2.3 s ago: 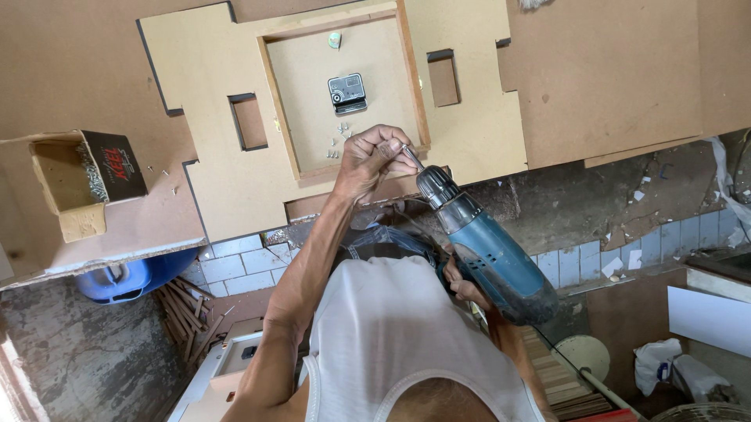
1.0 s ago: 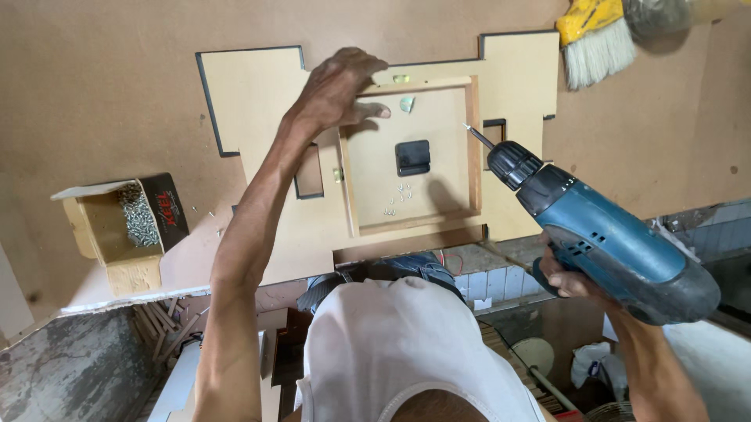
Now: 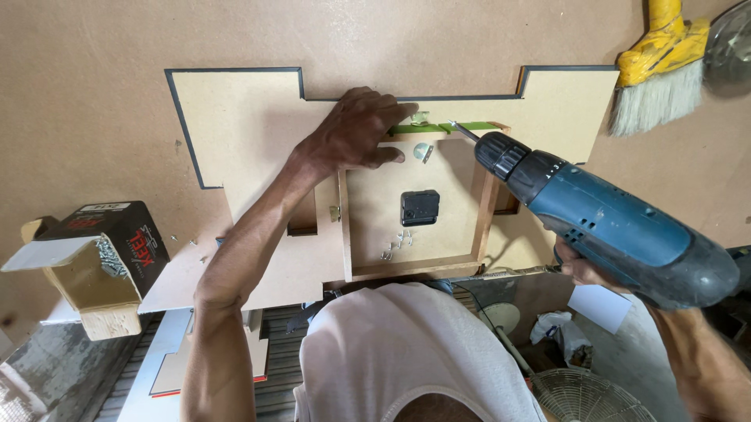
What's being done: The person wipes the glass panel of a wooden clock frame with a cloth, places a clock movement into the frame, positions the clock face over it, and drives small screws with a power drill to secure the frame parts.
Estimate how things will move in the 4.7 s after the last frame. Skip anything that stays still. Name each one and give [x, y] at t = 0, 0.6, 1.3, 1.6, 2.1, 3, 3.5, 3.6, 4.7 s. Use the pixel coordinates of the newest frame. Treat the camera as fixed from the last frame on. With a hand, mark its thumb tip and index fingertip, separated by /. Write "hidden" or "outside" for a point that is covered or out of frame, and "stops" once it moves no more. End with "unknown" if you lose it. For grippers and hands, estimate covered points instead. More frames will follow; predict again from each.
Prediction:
blue power drill: [598, 220] [586, 160] [592, 141] [589, 140] [567, 129] [548, 122] [621, 159] [644, 224] [577, 322]
small silver screw: [453, 124] [431, 118] [431, 116] [429, 117] [424, 116] [420, 116] hidden hidden hidden
left hand: [412, 161]/[410, 114] [410, 156]/[420, 127] [412, 157]/[423, 134] [414, 155]/[427, 132] [417, 157]/[425, 132] [419, 157]/[408, 145] [413, 145]/[419, 122] [411, 143]/[420, 119] [397, 215]/[400, 212]
right hand: [609, 243]/[568, 223] [568, 225]/[549, 189] [569, 206]/[548, 167] [567, 206]/[548, 171] [555, 197]/[553, 184] [541, 193]/[543, 182] [574, 233]/[573, 186] [576, 279]/[585, 231] [527, 334]/[538, 309]

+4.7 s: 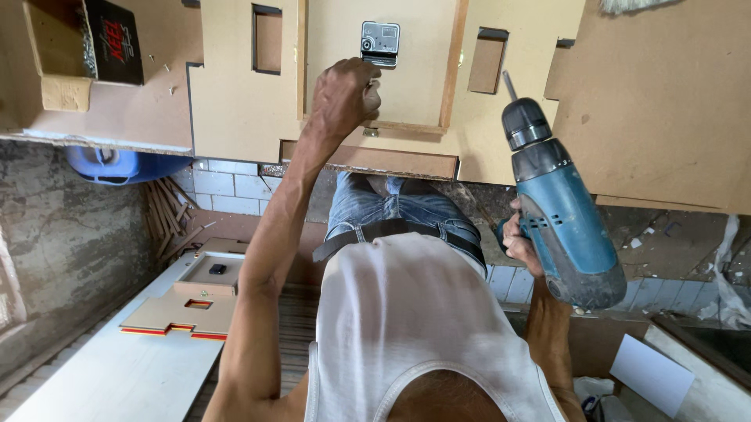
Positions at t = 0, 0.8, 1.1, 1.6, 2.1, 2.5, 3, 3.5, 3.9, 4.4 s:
blue power drill: [561, 217] [490, 220] [488, 217] [496, 224] [405, 259] [375, 274] [363, 242] [357, 227] stops
small silver screw: hidden [393, 102] [390, 102] [398, 114] [367, 130] [376, 159] [370, 149] [365, 134] stops
left hand: [368, 85]/[372, 83] [384, 95]/[394, 98] [382, 97]/[392, 98] [394, 111]/[402, 106] [363, 133]/[373, 128] [368, 161]/[385, 155] [357, 166]/[400, 115] [360, 154]/[400, 115] stops
right hand: [501, 237]/[514, 203] [455, 251]/[453, 217] [444, 248]/[446, 218] [453, 258]/[452, 226] [353, 278]/[371, 250] [326, 282]/[342, 258] [326, 253]/[335, 227] [320, 238]/[328, 212] stops

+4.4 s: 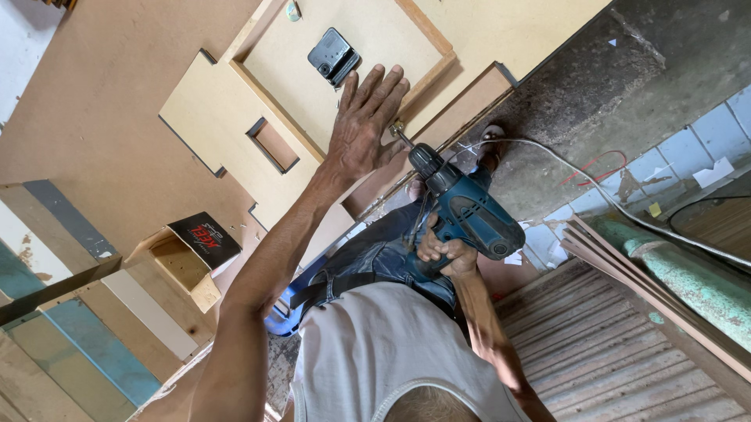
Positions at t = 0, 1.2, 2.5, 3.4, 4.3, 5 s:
blue power drill: [469, 209] [469, 211] [469, 208] [518, 197] outside outside
left hand: [405, 150]/[404, 82] [383, 157]/[410, 85] [392, 156]/[413, 86] [391, 151]/[414, 80] [364, 91]/[360, 88] [356, 101]/[352, 86]
right hand: [447, 249]/[431, 222] [441, 251]/[435, 233] [442, 249]/[436, 231] [481, 242]/[472, 211] outside outside

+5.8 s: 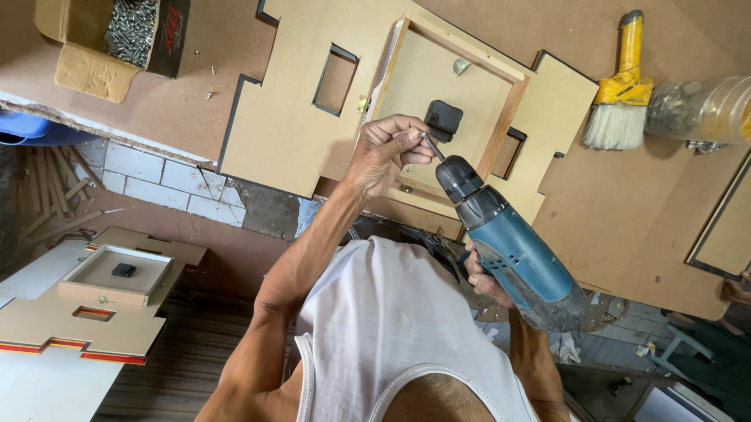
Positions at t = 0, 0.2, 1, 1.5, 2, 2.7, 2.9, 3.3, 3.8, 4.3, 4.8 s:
blue power drill: [514, 249] [519, 250] [537, 140] [515, 124] [500, 118] [474, 93] [473, 91] [471, 96] [464, 95] [478, 64] [503, 94]
small silver screw: [422, 134] [424, 137] [386, 76] [382, 74] [372, 83] [364, 85] stops
left hand: [414, 130]/[424, 128] [419, 135]/[426, 134] [373, 94]/[374, 69] [368, 103]/[375, 100] [387, 143]/[374, 101] [391, 150]/[380, 104] [392, 150]/[381, 104] [393, 151]/[382, 107] [396, 157]/[382, 115] [392, 151]/[378, 109] [388, 144]/[368, 86]
right hand: [477, 277]/[467, 247] [502, 279]/[481, 250] [501, 205]/[490, 168] [490, 182]/[479, 154] [481, 173]/[472, 145] [468, 144]/[457, 128] [464, 141]/[455, 126] [467, 143]/[482, 139] [465, 140]/[479, 136] [473, 118]/[474, 113] [495, 149]/[497, 131]

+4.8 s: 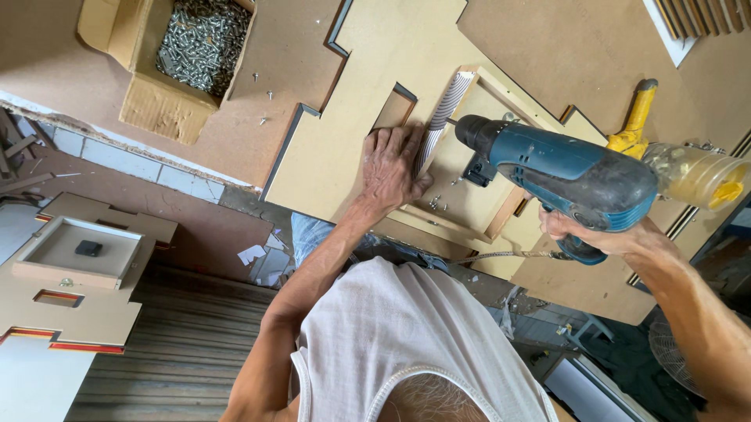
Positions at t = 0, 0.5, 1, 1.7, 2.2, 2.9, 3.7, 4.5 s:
blue power drill: [559, 173] [554, 174] [534, 131] [519, 108] [497, 111] [497, 127] [603, 286] [593, 304]
left hand: [425, 180]/[417, 123] [426, 180]/[417, 123] [427, 180]/[407, 115] [428, 177]/[410, 134] [431, 174]/[418, 140] [434, 179]/[419, 152] [449, 189]/[451, 174] [422, 156]/[417, 158]
right hand: [543, 221]/[545, 203] [543, 225]/[535, 205] [535, 194]/[515, 176] [528, 173]/[507, 157] [520, 172]/[534, 171] [508, 185]/[519, 186] [548, 297]/[570, 270] [555, 312]/[567, 289]

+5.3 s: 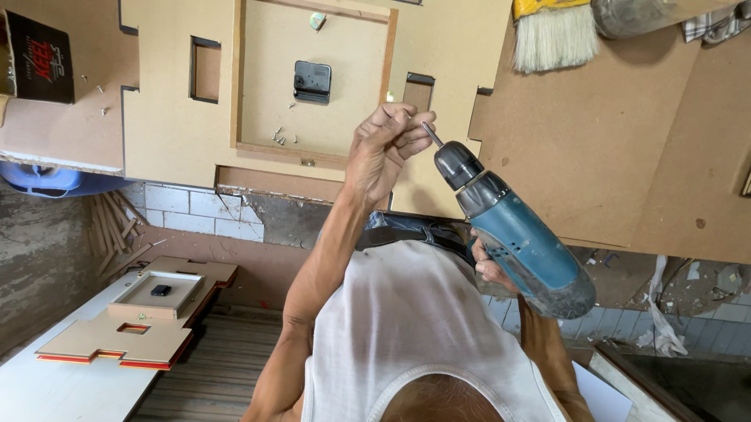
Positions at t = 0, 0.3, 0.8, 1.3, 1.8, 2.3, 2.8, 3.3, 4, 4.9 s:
blue power drill: [516, 237] [521, 225] [556, 218] [631, 179] [620, 147] [597, 125] [542, 110] [509, 101] [511, 100] [482, 78]
small silver screw: [422, 123] [417, 110] [426, 125] [446, 113] [437, 94] [429, 95] [411, 97] [397, 97] [402, 98] hidden
left hand: [398, 113]/[410, 113] [407, 108]/[421, 107] [422, 120]/[428, 118] [441, 115]/[444, 103] [435, 94]/[436, 85] [425, 101]/[421, 77] [421, 156]/[399, 112] [411, 143]/[389, 115] stops
right hand: [510, 255]/[476, 234] [511, 245]/[477, 226] [525, 253]/[510, 224] [631, 206]/[584, 207] [603, 192]/[565, 174] [578, 192]/[547, 158] [531, 165]/[510, 142] [503, 154]/[485, 132] [508, 150]/[488, 129] [490, 127]/[494, 119]

